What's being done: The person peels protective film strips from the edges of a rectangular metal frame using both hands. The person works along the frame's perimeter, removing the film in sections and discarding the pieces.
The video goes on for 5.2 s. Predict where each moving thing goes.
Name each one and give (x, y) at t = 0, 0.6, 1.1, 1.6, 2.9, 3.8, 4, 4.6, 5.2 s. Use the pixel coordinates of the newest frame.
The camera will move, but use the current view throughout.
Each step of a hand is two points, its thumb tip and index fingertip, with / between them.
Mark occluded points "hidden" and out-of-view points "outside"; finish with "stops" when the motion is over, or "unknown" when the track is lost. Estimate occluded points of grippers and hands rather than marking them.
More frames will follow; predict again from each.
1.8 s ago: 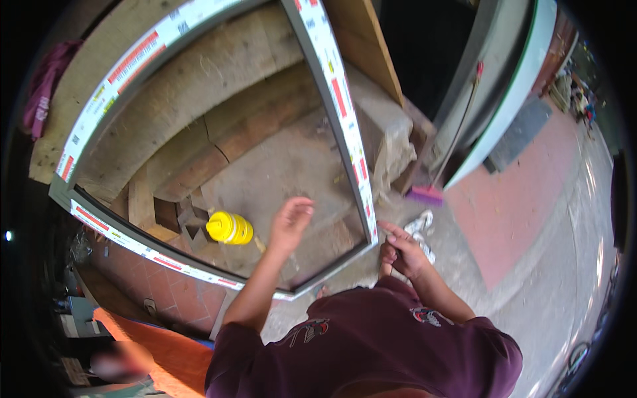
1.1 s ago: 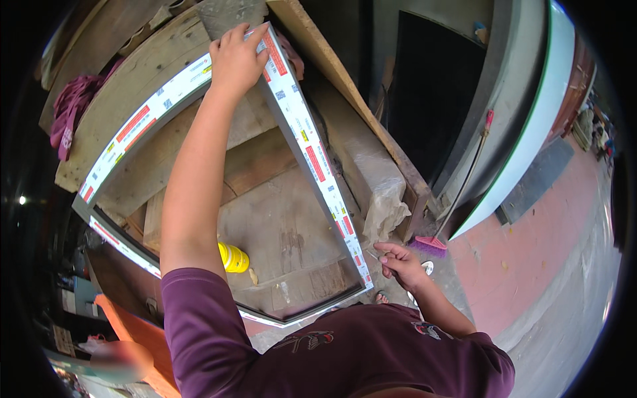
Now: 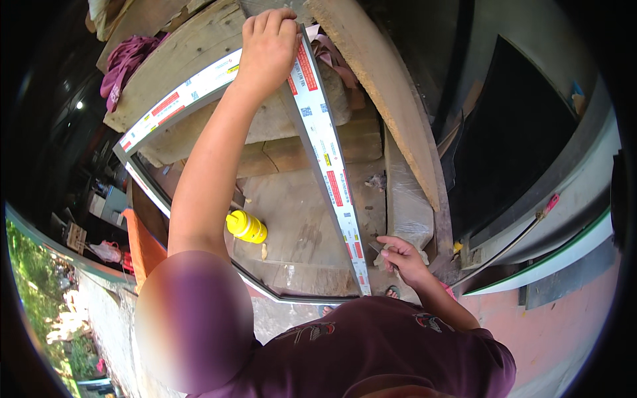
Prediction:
small metal blade: (377, 247) (370, 252) (367, 249) (361, 243) (349, 99) (316, 94) (314, 91) hidden hidden
piece of black-backed protective film: (304, 55) (306, 57) (299, 70) (296, 69) (294, 82) (298, 87) stops
left hand: (297, 35)/(295, 26) (299, 33)/(295, 25) (302, 87)/(297, 83) (311, 73)/(291, 85) (305, 81)/(301, 87) (296, 78)/(297, 92) (297, 79)/(298, 95) (295, 86)/(300, 96) (296, 89)/(301, 98)
right hand: (382, 253)/(377, 241) (375, 257)/(369, 244) (372, 253)/(367, 242) (366, 249)/(360, 240) (354, 110)/(358, 96) (318, 98)/(328, 76) (314, 94)/(326, 69) (315, 92)/(324, 70) (316, 92)/(325, 74)

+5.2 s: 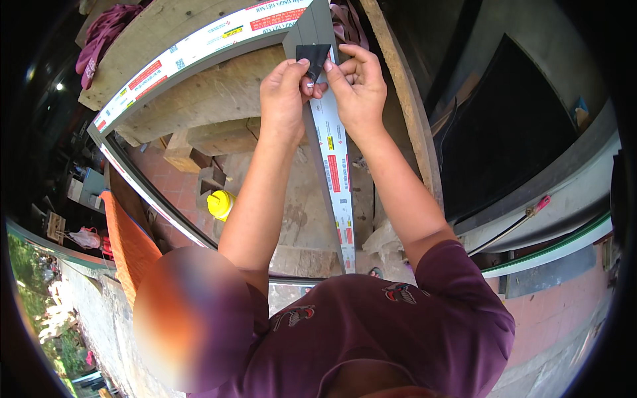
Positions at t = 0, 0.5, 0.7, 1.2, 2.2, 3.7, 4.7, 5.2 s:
small metal blade: hidden (330, 58) (325, 56) (332, 57) (317, 74) hidden (342, 62) (327, 72)
piece of black-backed protective film: (313, 59) (313, 59) (311, 59) (312, 60) (313, 57) (307, 62) (300, 67) (290, 60)
left hand: (304, 61)/(310, 72) (304, 62)/(310, 74) (303, 64)/(306, 75) (306, 64)/(306, 76) (301, 48)/(301, 66) (296, 65)/(300, 75) (287, 67)/(289, 79) (281, 53)/(281, 62)
right hand: (327, 67)/(339, 48) (329, 65)/(346, 51) (331, 64)/(347, 52) (336, 65)/(352, 59) (321, 71)/(334, 59) (324, 70)/(335, 57) (335, 73)/(352, 64) (316, 84)/(337, 63)

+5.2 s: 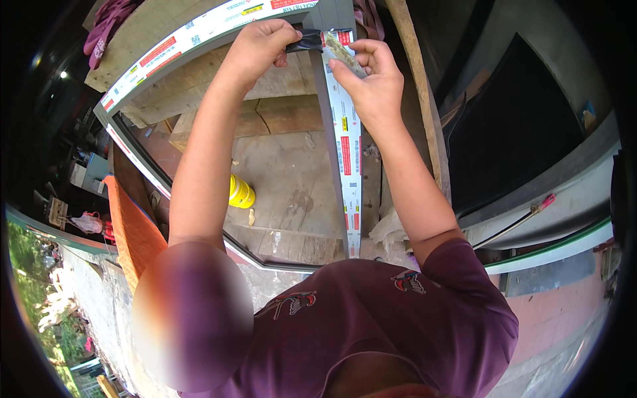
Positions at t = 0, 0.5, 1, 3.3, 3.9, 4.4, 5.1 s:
small metal blade: (342, 54) (359, 46) (355, 44) (356, 16) hidden hidden hidden
left hand: (297, 33)/(297, 43) (294, 40)/(279, 45) (300, 42)/(296, 52) (288, 250)/(282, 242) outside outside outside
right hand: (331, 65)/(353, 46) (346, 62)/(346, 56) (341, 54)/(355, 52) (346, 29)/(334, 27) (361, 176)/(356, 184) (377, 190)/(372, 199) (372, 196)/(367, 204)

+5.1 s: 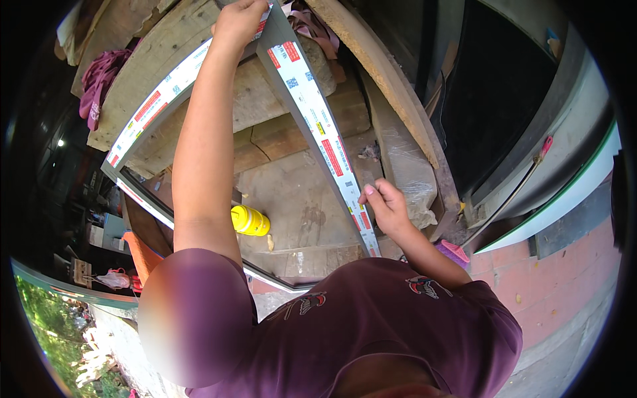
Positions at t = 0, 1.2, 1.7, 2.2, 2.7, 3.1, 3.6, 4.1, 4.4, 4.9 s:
small metal blade: hidden hidden hidden hidden hidden (349, 188) (334, 189) (327, 157) (305, 77) (254, 54)
piece of black-backed protective film: (263, 22) (264, 14) (263, 17) (262, 21) (262, 16) (260, 33) (233, 35) (238, 32) (237, 38) (234, 41)
left hand: (263, 3)/(265, 5) (262, 9)/(258, 7) (271, 8)/(267, 4) (260, 18)/(257, 10) (275, 13)/(253, 28) (256, 19)/(253, 27) (181, 38)/(187, 44) (244, 33)/(226, 38) (235, 36)/(227, 47) (227, 38)/(222, 46)
right hand: (367, 189)/(365, 197) (363, 190)/(363, 200) (362, 190)/(361, 197) (363, 191)/(363, 200) (342, 201)/(344, 209) (348, 196)/(348, 204) (336, 196)/(337, 206) (326, 164)/(322, 173) (305, 86)/(295, 94) (261, 57)/(252, 66)

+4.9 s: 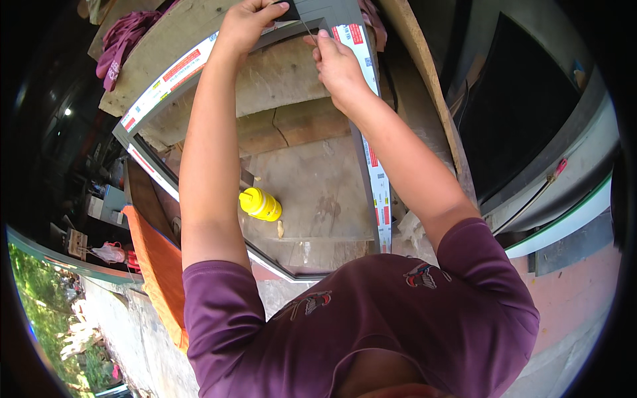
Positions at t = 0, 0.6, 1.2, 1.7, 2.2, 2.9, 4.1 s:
small metal blade: (309, 29) (313, 23) (318, 21) (317, 21) (313, 20) (310, 5) outside
left hand: (282, 7)/(274, 15) (281, 4)/(273, 5) (307, 10)/(285, 10) (295, 16)/(282, 14) (294, 18)/(285, 16) (288, 17)/(282, 18) (297, 29)/(287, 12)
right hand: (318, 32)/(303, 41) (318, 27)/(323, 19) (318, 22)/outside (315, 22)/(312, 1) (312, 21)/outside (314, 2)/outside (335, 5)/outside

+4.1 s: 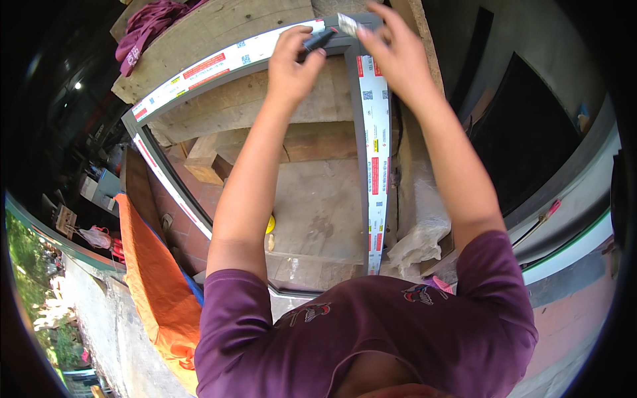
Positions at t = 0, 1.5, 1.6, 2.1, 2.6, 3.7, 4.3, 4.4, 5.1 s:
small metal blade: (350, 26) (379, 259) (371, 257) (354, 325) (387, 331) (409, 303) (402, 303) hidden hidden
piece of black-backed protective film: (317, 41) hidden (288, 315) hidden hidden hidden hidden hidden hidden
left hand: (323, 52)/(317, 34) (289, 321)/(288, 323) (288, 317)/(285, 314) (290, 294)/(290, 293) (341, 340)/(340, 341) (367, 301)/(369, 300) stops
right hand: (364, 36)/(369, 10) (384, 266)/(385, 257) (374, 262)/(375, 253) (348, 329)/(361, 317) (384, 333)/(388, 332) (419, 305)/(418, 303) (411, 302)/(411, 305) (409, 303)/(410, 306) (389, 327)/(395, 332)

